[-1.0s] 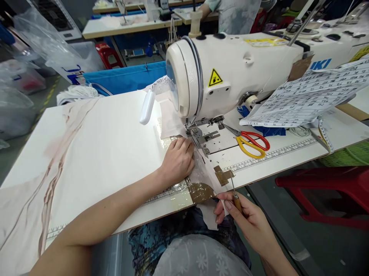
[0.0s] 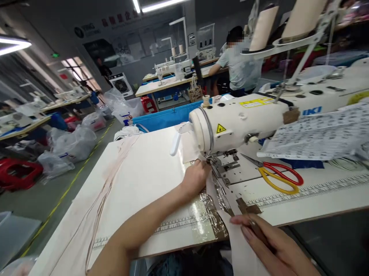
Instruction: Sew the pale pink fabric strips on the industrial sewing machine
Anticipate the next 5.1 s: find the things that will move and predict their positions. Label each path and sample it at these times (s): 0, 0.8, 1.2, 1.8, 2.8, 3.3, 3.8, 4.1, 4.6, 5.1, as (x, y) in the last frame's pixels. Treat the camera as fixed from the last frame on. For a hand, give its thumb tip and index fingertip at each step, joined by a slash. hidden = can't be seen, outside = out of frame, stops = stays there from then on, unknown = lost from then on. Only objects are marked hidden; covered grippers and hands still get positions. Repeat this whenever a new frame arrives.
wooden-handled awl: (254, 226) (223, 182) (223, 181) (223, 181) outside (278, 262) (269, 243) (255, 223) (246, 211) (238, 202)
pale pink fabric piece: (222, 207) (215, 193) (215, 195) (215, 193) (234, 211) (235, 208) (234, 206) (231, 204) (226, 203) (222, 204)
left hand: (210, 170)/(210, 171) (210, 166)/(207, 170) (209, 168)/(209, 169) (208, 167)/(206, 170) (210, 183)/(216, 175) (208, 182)/(214, 173) (207, 180)/(215, 173) (206, 175)/(213, 172) (205, 174)/(213, 171) (204, 174)/(213, 171)
right hand: (241, 221)/(232, 214) (227, 187)/(222, 181) (227, 186)/(222, 181) (226, 186)/(221, 182) outside/(257, 270) (266, 260)/(255, 258) (257, 239)/(247, 236) (248, 222)/(239, 218) (241, 211)/(233, 209) (233, 200)/(225, 199)

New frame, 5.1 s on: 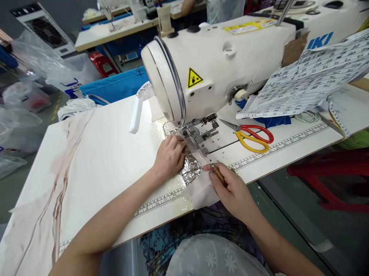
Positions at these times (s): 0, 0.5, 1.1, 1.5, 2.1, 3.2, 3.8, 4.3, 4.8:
wooden-handled awl: (216, 172) (211, 165) (207, 180) (222, 198) (201, 151) (198, 150) (197, 150) (197, 148) (202, 156)
pale pink fabric piece: (201, 176) (197, 176) (190, 172) (191, 176) (187, 161) (186, 160) (187, 160) (187, 160) (188, 163)
left hand: (180, 149)/(189, 143) (183, 151)/(189, 145) (186, 150)/(189, 142) (183, 139)/(184, 143) (182, 141)/(184, 142) (183, 140)/(184, 143) (185, 140)/(183, 143) (181, 142)/(183, 142) (180, 145)/(189, 145)
right hand: (211, 172)/(203, 171) (206, 166)/(200, 164) (203, 178)/(193, 172) (223, 200)/(207, 198) (204, 157)/(200, 153) (202, 156)/(199, 152) (201, 155)/(197, 151) (202, 155)/(198, 151) (206, 161)/(202, 155)

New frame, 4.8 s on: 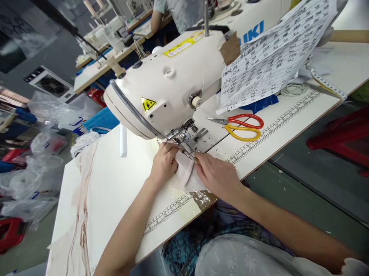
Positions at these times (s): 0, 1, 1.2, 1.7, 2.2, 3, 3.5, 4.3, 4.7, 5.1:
wooden-handled awl: (196, 160) (228, 196) (226, 192) (220, 186) (215, 184) (205, 175) (204, 176) (221, 171) stops
pale pink fabric piece: (185, 170) (193, 190) (194, 188) (194, 187) (193, 184) (187, 181) (185, 175) (159, 154) (158, 153) (156, 152)
left hand: (174, 155)/(182, 152) (183, 163)/(187, 152) (183, 164)/(185, 151) (185, 165)/(186, 150) (188, 169)/(188, 153) (181, 163)/(183, 150) (188, 167)/(188, 155) (189, 168)/(189, 156) stops
right hand: (201, 164)/(197, 159) (232, 199)/(221, 192) (230, 196)/(219, 190) (225, 189)/(215, 182) (221, 187)/(212, 183) (211, 178)/(202, 174) (210, 180)/(201, 176) (220, 174)/(215, 170) stops

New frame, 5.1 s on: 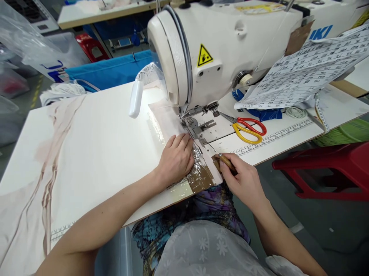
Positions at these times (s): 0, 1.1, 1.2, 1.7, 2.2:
wooden-handled awl: (225, 160) (189, 146) (189, 147) (188, 146) (226, 200)
pale pink fabric piece: (168, 123) (162, 114) (162, 113) (163, 111) (163, 116)
left hand: (192, 153)/(193, 140) (185, 143)/(187, 135) (185, 143)/(187, 135) (182, 139)/(186, 131) (187, 157)/(190, 157)
right hand: (222, 163)/(218, 160) (193, 151)/(189, 148) (192, 151)/(189, 148) (194, 152)/(189, 145) (224, 199)/(218, 198)

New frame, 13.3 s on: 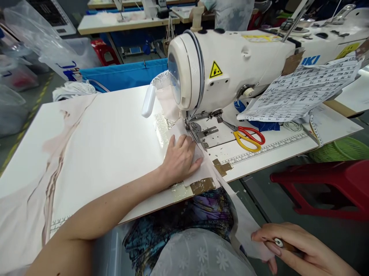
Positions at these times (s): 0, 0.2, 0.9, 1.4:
wooden-handled awl: hidden (274, 236) (247, 207) (230, 191)
pale pink fabric piece: (212, 170) (209, 165) (205, 157) (205, 161)
left hand: (202, 157)/(195, 144) (202, 157)/(195, 144) (197, 152)/(194, 142) (189, 142)/(190, 138)

